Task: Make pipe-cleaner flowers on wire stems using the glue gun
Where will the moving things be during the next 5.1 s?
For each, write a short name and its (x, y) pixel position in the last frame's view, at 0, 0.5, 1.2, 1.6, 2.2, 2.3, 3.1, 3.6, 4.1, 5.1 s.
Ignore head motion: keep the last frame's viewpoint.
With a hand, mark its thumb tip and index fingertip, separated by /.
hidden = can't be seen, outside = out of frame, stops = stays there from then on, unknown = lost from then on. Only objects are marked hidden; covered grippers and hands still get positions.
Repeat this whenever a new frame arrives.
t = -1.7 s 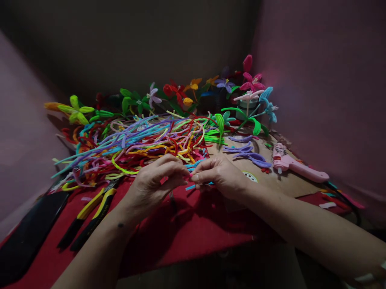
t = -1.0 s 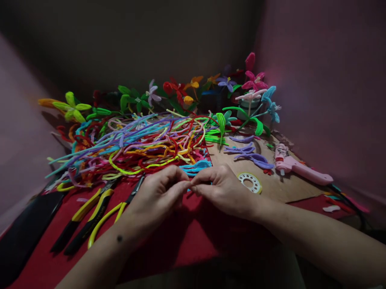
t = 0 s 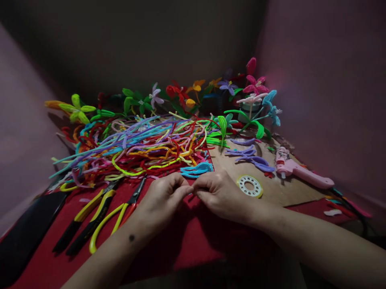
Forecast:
left hand: (192, 186)/(184, 196) (189, 177)/(187, 178) (193, 187)/(185, 196) (191, 189)/(183, 198) (188, 185)/(191, 191) (188, 185)/(190, 192) (194, 183)/(193, 190) (192, 178)/(190, 184) (193, 182)/(190, 188) (193, 177)/(186, 185)
right hand: (199, 190)/(197, 201) (201, 184)/(198, 193) (198, 187)/(194, 195) (194, 189)/(194, 197) (194, 182)/(191, 183) (194, 182)/(194, 182) (190, 179)/(193, 180) (189, 187)/(187, 172) (190, 183)/(191, 182) (249, 195)/(236, 175)

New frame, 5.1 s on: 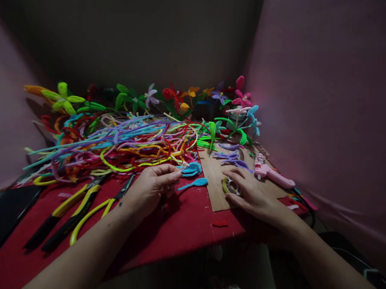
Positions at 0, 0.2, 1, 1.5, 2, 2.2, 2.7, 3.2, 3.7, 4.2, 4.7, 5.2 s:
small bunch of white and pink flower stamens: (184, 166) (182, 164) (180, 167) (170, 156) (181, 161) (183, 162) (180, 162) (184, 165) (185, 165) (183, 165) (187, 170) (189, 167)
yellow and white round spool: (231, 187) (230, 184) (193, 186) hidden hidden hidden hidden hidden hidden hidden hidden hidden
left hand: (183, 174)/(177, 181) (182, 172)/(178, 177) (181, 175)/(179, 180) (173, 164)/(173, 168) (180, 170)/(181, 170) (180, 170)/(180, 170) (178, 172)/(176, 171) (182, 173)/(181, 176) (183, 175)/(183, 179) (183, 174)/(182, 178) (185, 179)/(180, 189) (187, 181)/(192, 179)
right hand: (230, 192)/(221, 174) (228, 189)/(221, 171) (192, 185)/(179, 183) (185, 172)/(183, 177) (180, 170)/(180, 175) (181, 170)/(180, 176) (180, 175)/(179, 178) (180, 173)/(181, 178) (182, 172)/(180, 174) (182, 175)/(178, 172) (184, 180)/(184, 176) (188, 174)/(190, 172)

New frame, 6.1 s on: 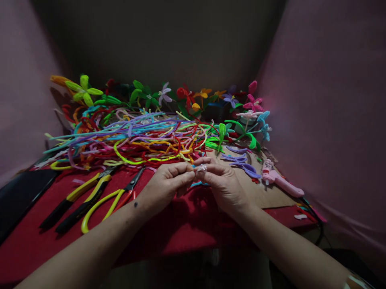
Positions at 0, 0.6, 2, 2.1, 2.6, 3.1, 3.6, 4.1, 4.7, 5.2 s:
small bunch of white and pink flower stamens: (202, 167) (201, 165) (200, 164) (202, 164) (204, 164) (201, 162) (204, 153) (209, 152) (214, 150) (213, 151)
yellow and white round spool: hidden (205, 183) (209, 185) (209, 184) (211, 184) (210, 185) (216, 167) (219, 168) stops
thin dark wire stem: hidden hidden hidden hidden hidden hidden (170, 195) (170, 195) (168, 199) (165, 201)
left hand: (198, 173)/(191, 186) (194, 176)/(197, 175) (195, 173)/(197, 175) (196, 171)/(197, 177) (200, 171)/(196, 185) (197, 172)/(198, 181) (177, 155)/(176, 161) (171, 177)/(163, 182) (166, 177)/(161, 184) (170, 183)/(161, 189)
right hand: (199, 175)/(200, 172) (197, 171)/(196, 170) (200, 171)/(198, 170) (201, 172)/(199, 169) (201, 173)/(203, 170) (198, 172)/(199, 170) (201, 153)/(203, 152) (207, 156)/(207, 154) stops

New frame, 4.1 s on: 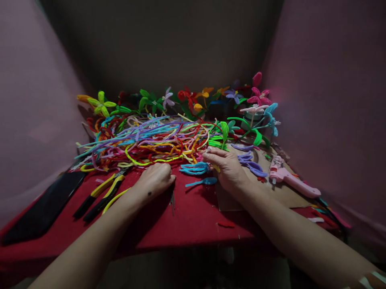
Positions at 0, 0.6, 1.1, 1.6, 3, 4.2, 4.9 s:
thin dark wire stem: (173, 197) (170, 198) (166, 199) (177, 176) hidden hidden hidden
left hand: (174, 177)/(168, 181) (170, 176)/(166, 183) (172, 182)/(164, 188) (180, 177)/(178, 179) (200, 161)/(198, 165) (200, 163)/(197, 173) (200, 163)/(198, 170)
right hand: (203, 156)/(204, 153) (205, 156)/(205, 155) (205, 155)/(205, 155) (205, 157)/(204, 159) (203, 158)/(202, 158) (202, 162)/(202, 162) (200, 159)/(200, 156)

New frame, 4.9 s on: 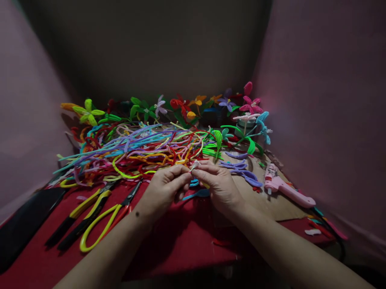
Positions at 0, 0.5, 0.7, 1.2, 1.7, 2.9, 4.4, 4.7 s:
right hand: (193, 173)/(194, 169) (194, 175)/(195, 171) (195, 172)/(193, 171) (193, 177)/(191, 179) (194, 174)/(195, 170) (193, 173)/(193, 172) stops

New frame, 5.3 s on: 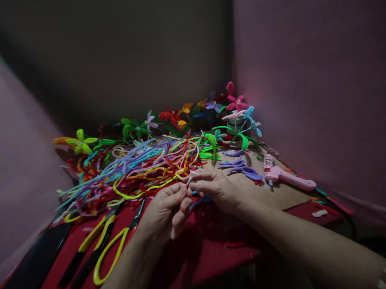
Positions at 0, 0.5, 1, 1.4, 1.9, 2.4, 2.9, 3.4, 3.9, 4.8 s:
left hand: (190, 188)/(189, 195) (193, 192)/(194, 190) (190, 187)/(189, 196) (193, 191)/(192, 190) (189, 186)/(189, 192) (191, 193)/(192, 190) (190, 187)/(189, 197) (192, 191)/(194, 190) (191, 188)/(191, 197) (191, 188)/(194, 196)
right hand: (191, 187)/(186, 185) (192, 182)/(191, 185) (190, 186)/(187, 184) (193, 183)/(194, 187) (190, 186)/(187, 192) (191, 184)/(191, 186) (191, 190)/(188, 184) (193, 184)/(191, 185) (191, 186)/(188, 187) (192, 186)/(192, 190)

